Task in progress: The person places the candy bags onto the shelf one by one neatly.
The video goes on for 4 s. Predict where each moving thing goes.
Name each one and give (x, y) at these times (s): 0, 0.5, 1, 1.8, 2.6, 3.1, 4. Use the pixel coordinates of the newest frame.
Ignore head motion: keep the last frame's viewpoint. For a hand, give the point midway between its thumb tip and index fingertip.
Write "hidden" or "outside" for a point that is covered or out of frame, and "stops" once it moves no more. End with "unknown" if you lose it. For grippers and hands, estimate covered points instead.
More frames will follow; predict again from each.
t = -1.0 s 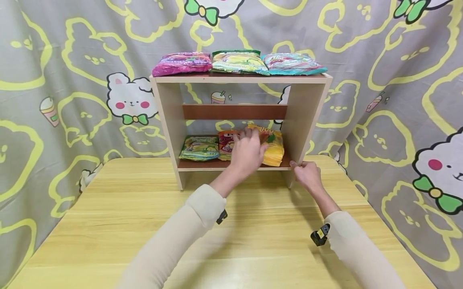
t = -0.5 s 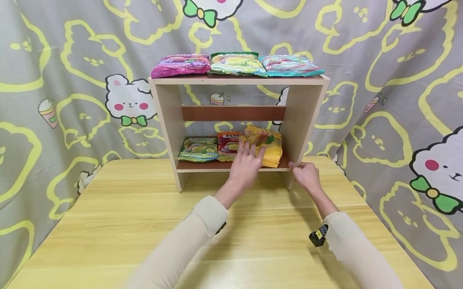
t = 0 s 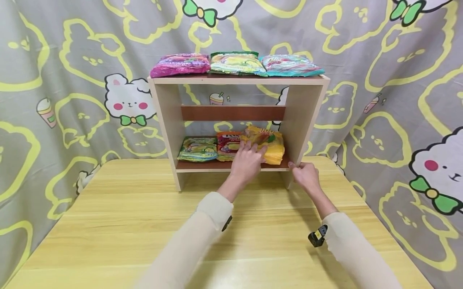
left hand: (268, 153) (274, 153) (274, 154) (276, 158) (276, 159) (280, 163) (223, 193)

